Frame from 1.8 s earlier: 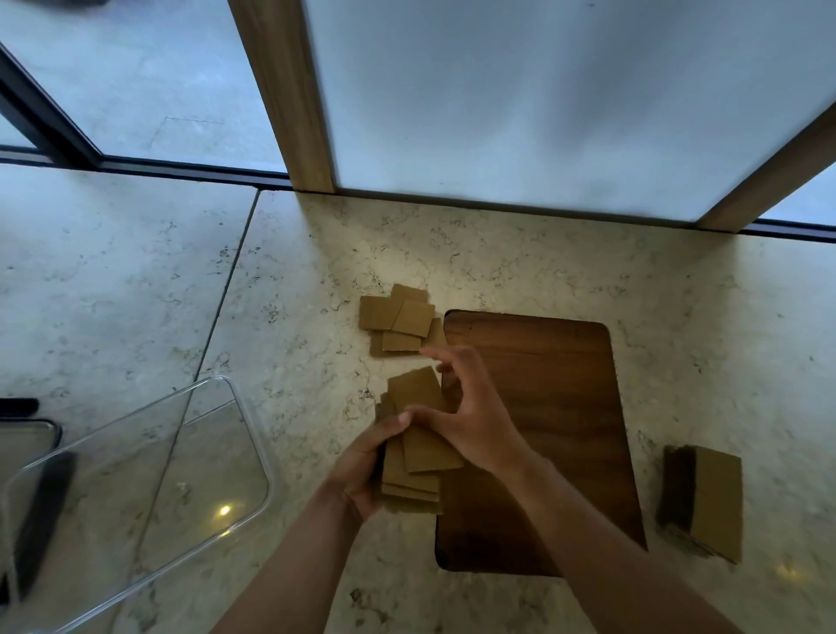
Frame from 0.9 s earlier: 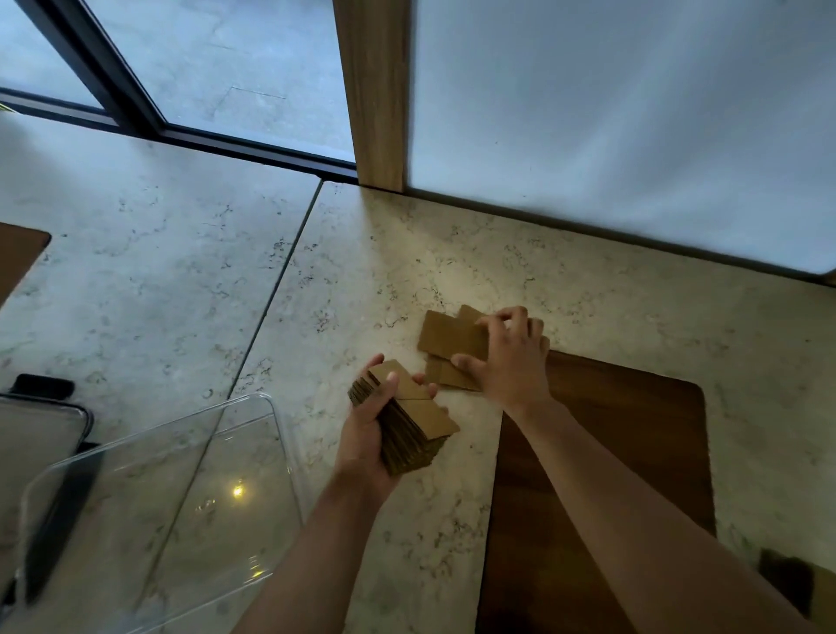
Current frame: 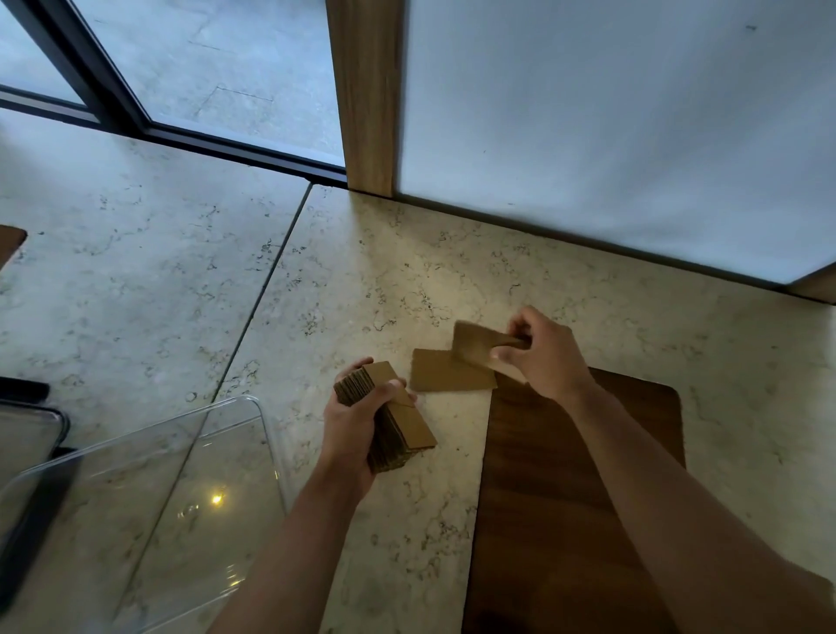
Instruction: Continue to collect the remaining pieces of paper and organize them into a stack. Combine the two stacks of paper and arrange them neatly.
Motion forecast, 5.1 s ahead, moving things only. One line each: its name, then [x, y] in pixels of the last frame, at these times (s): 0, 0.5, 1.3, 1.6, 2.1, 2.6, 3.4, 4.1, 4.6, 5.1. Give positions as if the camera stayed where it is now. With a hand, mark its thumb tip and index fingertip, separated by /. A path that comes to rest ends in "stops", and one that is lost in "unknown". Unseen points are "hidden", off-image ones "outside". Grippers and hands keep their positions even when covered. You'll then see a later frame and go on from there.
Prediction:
stack of brown paper pieces: [388, 417] [404, 424] [413, 479] [487, 575] [601, 559] [603, 542] [591, 546] outside [809, 630] outside
small bunch of brown paper pieces: [486, 348] [434, 419] hidden hidden hidden hidden hidden hidden hidden hidden
brown paper piece: [448, 371] [448, 371] [487, 465] [513, 548] hidden hidden hidden hidden hidden hidden
left hand: [402, 389]/[376, 361] [431, 402]/[408, 368] [442, 437]/[445, 437] [519, 548]/[527, 518] [629, 619]/[591, 485] [564, 525]/[543, 465] [559, 507]/[570, 493] [775, 554]/[715, 537] [798, 554]/[812, 599] [804, 563]/outside
right hand: [489, 352]/[503, 334] [442, 395]/[435, 409] [493, 450]/[476, 433] [496, 543]/[519, 469] outside/[585, 568] [638, 559]/[656, 502] [580, 583]/[589, 506] outside outside/[791, 601] outside/[790, 622]

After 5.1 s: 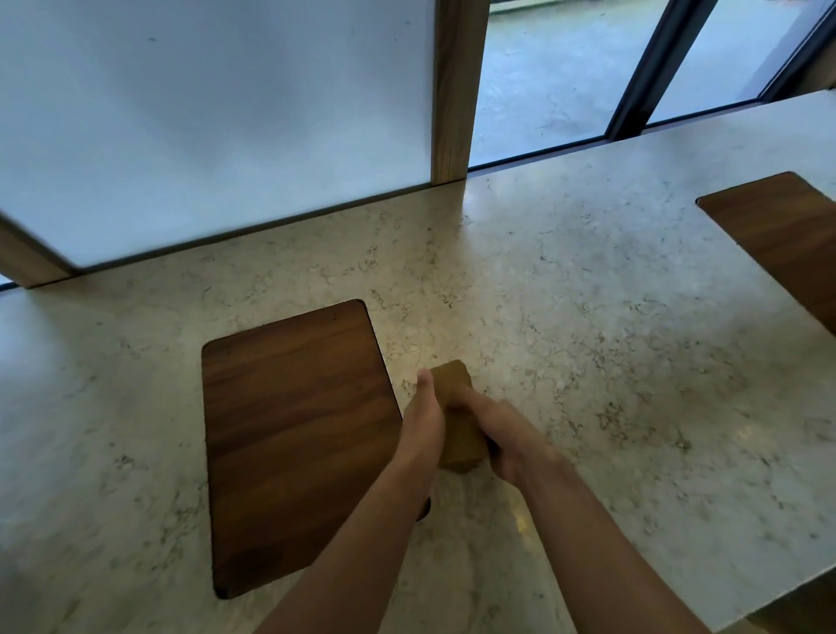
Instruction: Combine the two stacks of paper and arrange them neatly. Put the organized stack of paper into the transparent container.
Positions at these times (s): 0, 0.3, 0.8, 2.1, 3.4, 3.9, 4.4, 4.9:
stack of brown paper pieces: [455, 416] [444, 417] [348, 411] [269, 443] [269, 444] [246, 443] outside outside
left hand: [420, 367]/[455, 391] [404, 383]/[440, 398] [302, 410]/[350, 397] [240, 430]/[229, 417] [241, 429]/[233, 410] [187, 443]/[195, 413] outside outside
right hand: [437, 394]/[440, 412] [428, 408]/[434, 419] [321, 443]/[371, 361] [253, 470]/[263, 372] [291, 490]/[248, 402] [265, 486]/[247, 392] outside outside

